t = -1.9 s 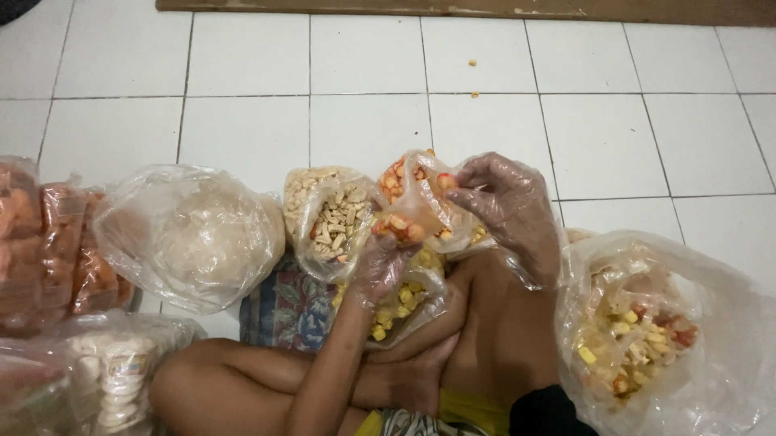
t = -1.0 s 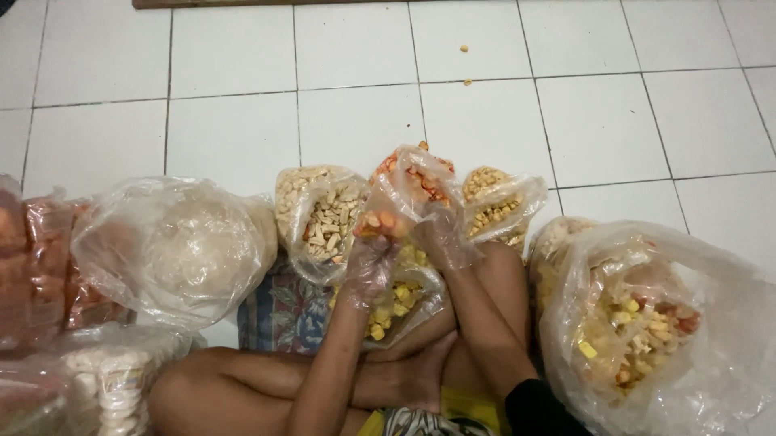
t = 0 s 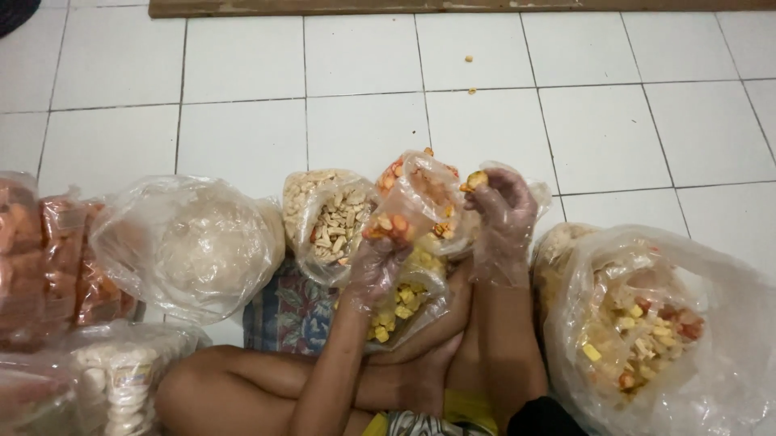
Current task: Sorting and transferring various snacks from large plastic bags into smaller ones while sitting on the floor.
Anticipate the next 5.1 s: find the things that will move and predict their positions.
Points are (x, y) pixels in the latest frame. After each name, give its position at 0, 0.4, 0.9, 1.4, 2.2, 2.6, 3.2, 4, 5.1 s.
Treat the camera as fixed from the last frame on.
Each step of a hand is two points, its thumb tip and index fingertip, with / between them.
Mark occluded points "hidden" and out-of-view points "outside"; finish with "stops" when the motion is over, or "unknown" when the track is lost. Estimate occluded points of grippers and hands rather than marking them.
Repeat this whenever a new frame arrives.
small clear bag of red-orange crackers: (396, 219) (401, 220) (403, 215) (416, 221) (402, 228) (408, 229) (408, 228) (421, 229) (408, 237)
pinch of orange-yellow crackers: (474, 182) (446, 189) hidden hidden hidden hidden hidden hidden hidden
left hand: (390, 238)/(385, 226) (392, 243)/(389, 230) (396, 230)/(399, 211) (414, 263)/(399, 206) (427, 240)/(409, 228) (423, 246)/(410, 233) (421, 252)/(410, 240) (426, 249)/(416, 230) (431, 250)/(410, 225)
right hand: (473, 185)/(489, 170) (439, 200)/(456, 177) (455, 229)/(426, 184) (426, 221)/(423, 205) (443, 215)/(453, 203) (438, 224)/(448, 214) (425, 241)/(433, 233) (446, 209)/(448, 183) (434, 274)/(409, 240)

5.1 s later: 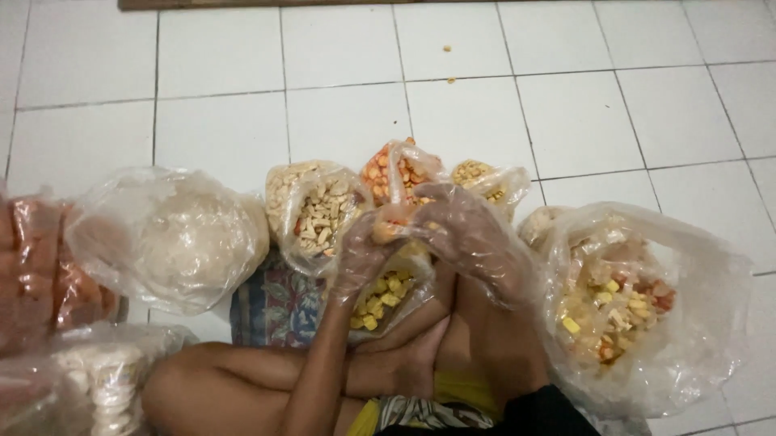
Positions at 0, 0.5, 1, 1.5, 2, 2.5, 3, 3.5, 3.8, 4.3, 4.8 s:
small clear bag of red-orange crackers: (393, 225) (484, 307) (723, 340) (606, 275) (589, 276) hidden hidden hidden hidden hidden hidden
small clear bag for tan ring snacks: hidden hidden hidden hidden hidden hidden hidden (217, 234) (237, 241) (370, 301) (399, 310)
left hand: (418, 238)/(396, 214) (478, 326)/(493, 300) (581, 301)/(577, 270) (622, 299)/(613, 262) (611, 291)/(611, 271) (451, 269)/(448, 255) (133, 285)/(135, 253) (184, 279)/(143, 262) (246, 259)/(223, 247) (366, 345)/(360, 316) (365, 302)/(366, 301)
right hand: (417, 261)/(392, 228) (518, 335)/(506, 305) (695, 355)/(707, 360) (588, 320)/(593, 293) (573, 292)/(568, 260) (517, 295)/(522, 269) (221, 217)/(208, 213) (234, 244)/(212, 236) (235, 247)/(241, 205) (379, 288)/(389, 284) (443, 306)/(441, 303)

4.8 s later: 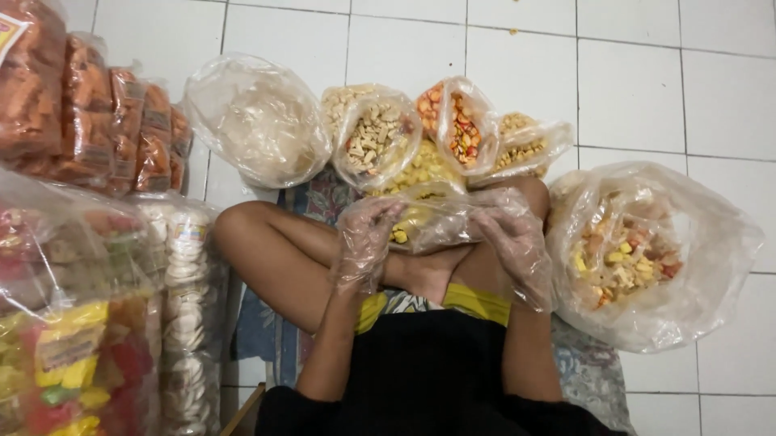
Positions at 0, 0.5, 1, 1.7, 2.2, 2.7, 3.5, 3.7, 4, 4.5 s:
small clear bag for tan ring snacks: (434, 219) (438, 222) (429, 203) (452, 193) (454, 194) (465, 169) (454, 154) (455, 151) (454, 156) (466, 164)
left hand: (406, 204)/(406, 205) (395, 202)/(391, 201) (393, 193)/(389, 183) (415, 210)/(399, 194) (414, 191)/(402, 185) (395, 185)/(393, 187) (419, 151)/(404, 141) (424, 141)/(404, 136) (419, 139)/(394, 132) (420, 162)/(406, 154)
right hand: (475, 223)/(472, 222) (496, 199)/(481, 199) (453, 223)/(462, 196) (496, 203)/(498, 200) (505, 198)/(504, 210) (519, 188)/(514, 196) (491, 185)/(490, 189) (483, 186)/(487, 189) (484, 185)/(483, 185) (538, 148)/(524, 154)

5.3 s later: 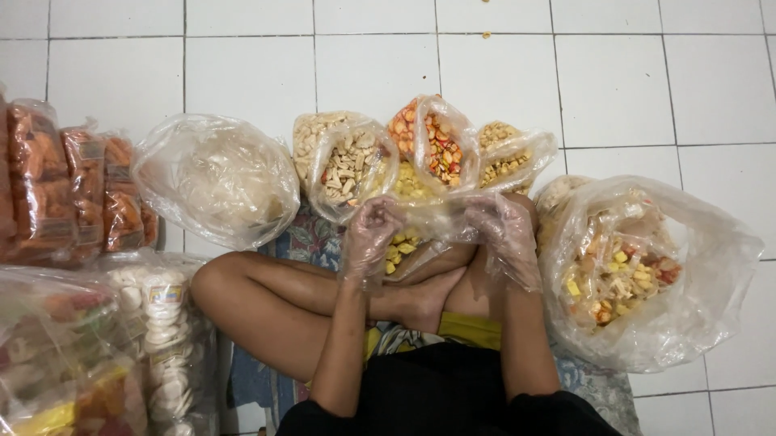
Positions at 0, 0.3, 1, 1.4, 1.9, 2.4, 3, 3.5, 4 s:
small clear bag for tan ring snacks: (432, 219) (431, 221) (430, 232) (409, 222) (416, 206) (436, 177) stops
left hand: (406, 229)/(401, 201) (395, 206)/(392, 207) (442, 247)/(410, 180) (434, 231)/(400, 191) (445, 222)/(409, 177) (459, 199)/(436, 154) (460, 193)/(431, 159) stops
right hand: (452, 206)/(446, 199) (490, 200)/(463, 221) (485, 207)/(456, 203) (489, 168)/(491, 162) (465, 148)/(466, 148) (486, 171)/(486, 159) (468, 171)/(472, 173) (480, 165)/(476, 164) (463, 167)/(466, 149)

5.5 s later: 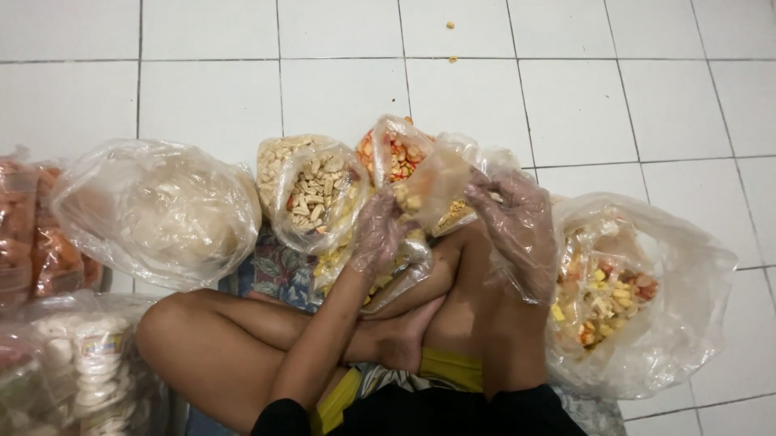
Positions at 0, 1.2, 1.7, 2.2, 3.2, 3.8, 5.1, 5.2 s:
small clear bag for tan ring snacks: (427, 189) (389, 200) (385, 198) (392, 199) (389, 196) (403, 199) stops
pinch of tan ring snacks: hidden hidden hidden hidden hidden (486, 168) (454, 168) (449, 175)
left hand: (391, 191)/(398, 191) (357, 190)/(372, 193) (356, 189)/(367, 196) (361, 185)/(371, 195) (362, 184)/(371, 194) (377, 183)/(390, 189) (380, 195)/(394, 193) (380, 194)/(395, 193)
right hand: (460, 189)/(463, 186) (434, 212)/(436, 205) (432, 206)/(440, 208) (445, 195)/(442, 195) (444, 205)/(442, 203) (467, 175)/(478, 164) (445, 179)/(430, 160) (436, 175)/(425, 163)

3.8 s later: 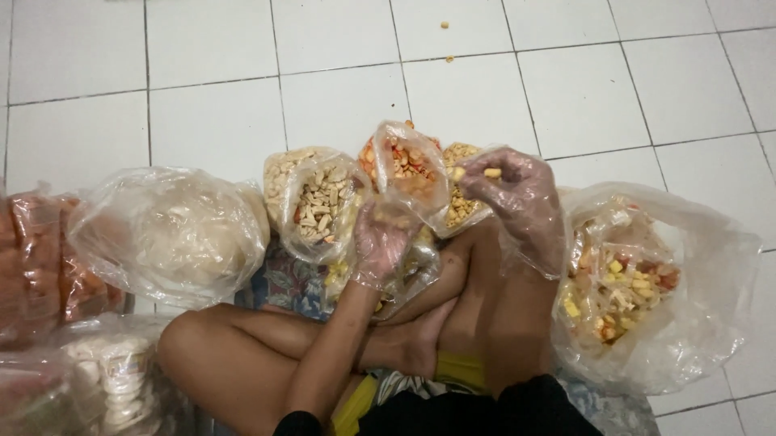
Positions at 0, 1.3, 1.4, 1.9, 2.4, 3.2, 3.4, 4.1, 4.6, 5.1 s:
pinch of tan ring snacks: (473, 173) (441, 176) (435, 184) hidden hidden hidden hidden hidden hidden hidden
pinch of tan ring snacks: hidden hidden hidden hidden hidden hidden hidden (470, 182) (435, 179) (432, 191)
left hand: (372, 195)/(387, 200) (377, 206)/(391, 203) (377, 205)/(392, 203) (372, 204)/(391, 201) (365, 203)/(386, 201) (363, 209)/(379, 208) (362, 207)/(378, 205) (365, 206)/(383, 207) (370, 210)/(388, 211) (372, 214)/(387, 212)
right hand: (455, 182)/(466, 170) (432, 188)/(418, 170) (421, 186)/(412, 174) (417, 161)/(410, 167) (451, 211)/(455, 207) (442, 220)/(449, 217) (443, 218)/(447, 214) (462, 189)/(467, 177) (414, 193)/(418, 175) (422, 200)/(412, 171)

